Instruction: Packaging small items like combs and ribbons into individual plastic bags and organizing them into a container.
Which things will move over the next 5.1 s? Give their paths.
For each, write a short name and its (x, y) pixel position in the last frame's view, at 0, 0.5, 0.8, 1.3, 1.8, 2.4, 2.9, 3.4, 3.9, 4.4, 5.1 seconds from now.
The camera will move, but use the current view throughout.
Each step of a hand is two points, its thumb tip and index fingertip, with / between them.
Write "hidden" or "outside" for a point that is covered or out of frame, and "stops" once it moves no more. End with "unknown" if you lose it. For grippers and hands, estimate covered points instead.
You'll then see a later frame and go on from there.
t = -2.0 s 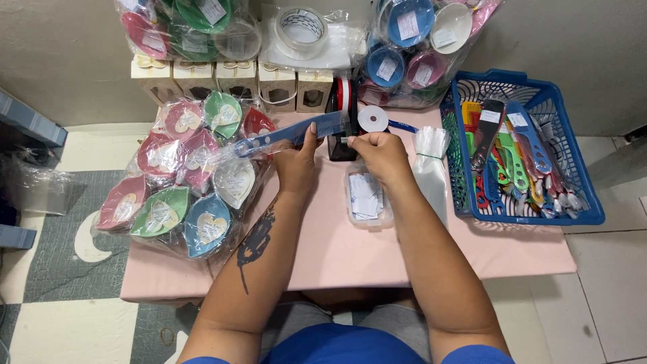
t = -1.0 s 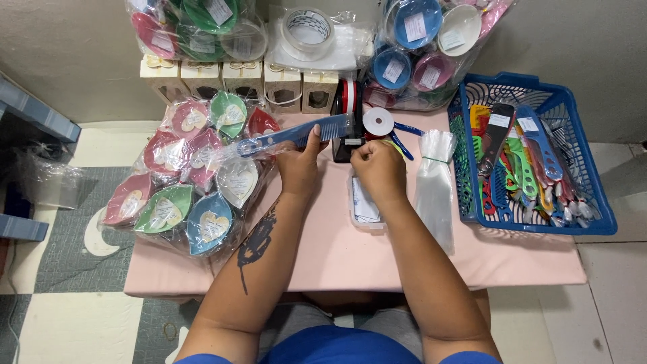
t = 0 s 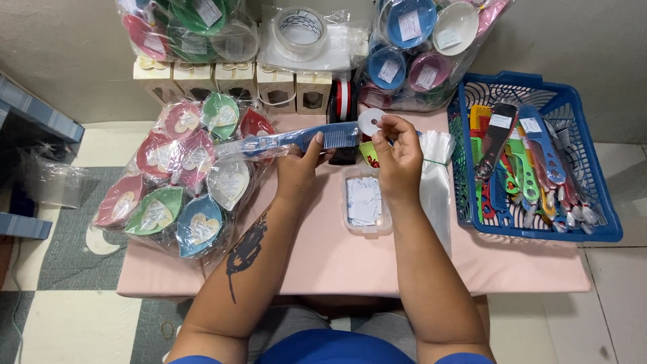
blue comb in clear plastic sleeve: (300, 140) (302, 145) (305, 146) (306, 146) (306, 147) (300, 140) (312, 138) (331, 155) (370, 115) (366, 108) (382, 137)
left hand: (320, 134)/(324, 141) (334, 126)/(330, 157) (333, 143)/(328, 168) (338, 141)/(335, 156) (336, 144)/(329, 166) (319, 139)/(319, 154) (324, 135)/(331, 142) (329, 139)/(330, 152) (351, 162)/(349, 168) (343, 158)/(349, 162) (331, 154)/(339, 157)
right hand: (376, 134)/(387, 120) (348, 148)/(348, 141) (350, 148)/(357, 137) (349, 148)/(351, 143) (347, 148)/(346, 139) (346, 159)/(333, 146) (369, 141)/(366, 138) (348, 168)/(345, 161) (369, 141)/(370, 139) (354, 151)/(356, 153) (408, 124)/(409, 134)

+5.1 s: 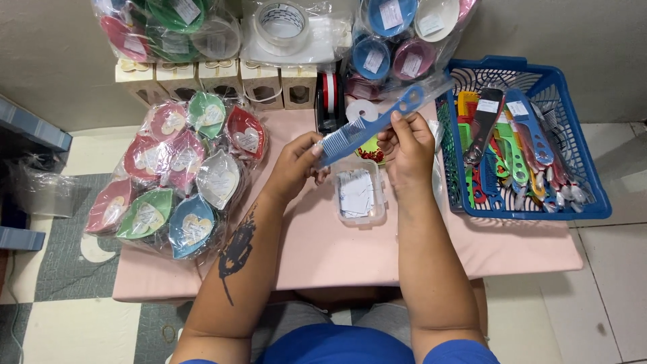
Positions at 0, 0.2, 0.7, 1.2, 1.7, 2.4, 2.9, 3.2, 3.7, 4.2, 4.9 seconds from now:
blue comb in clear plastic sleeve: (370, 126) (353, 120) (315, 127) (310, 128) (309, 133) (284, 126) (280, 129) (281, 131) (271, 132) (272, 132) (276, 123)
left hand: (320, 146)/(328, 149) (338, 158)/(337, 146) (306, 130)/(310, 136) (297, 129)/(300, 134) (318, 140)/(335, 146) (319, 135)/(321, 142) (329, 139)/(325, 137) (327, 139)/(323, 140) (326, 133)/(323, 135) (331, 137)/(327, 136) (337, 146)/(333, 141)
right hand: (395, 112)/(397, 122) (379, 118)/(381, 122) (385, 117)/(384, 120) (369, 126)/(369, 116) (339, 144)/(337, 144) (344, 141)/(344, 130) (343, 138)/(340, 134) (345, 138)/(341, 135) (335, 143)/(332, 130) (338, 144)/(335, 130) (342, 146)/(338, 140)

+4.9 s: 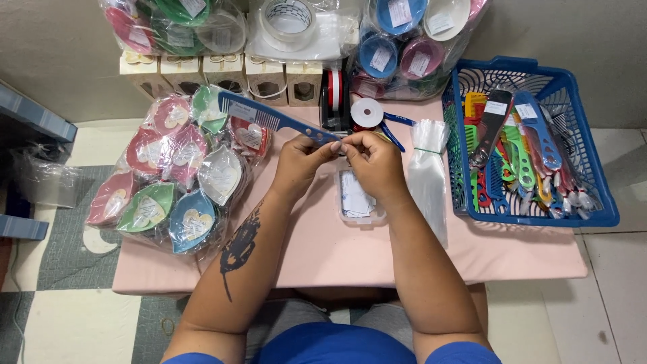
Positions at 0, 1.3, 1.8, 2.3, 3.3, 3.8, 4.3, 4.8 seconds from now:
left hand: (341, 145)/(337, 140) (337, 140)/(336, 144) (336, 141)/(337, 145) (336, 139)/(336, 144) (334, 138)/(332, 141) (341, 143)/(337, 145) (330, 141)/(325, 148) (328, 137)/(323, 143)

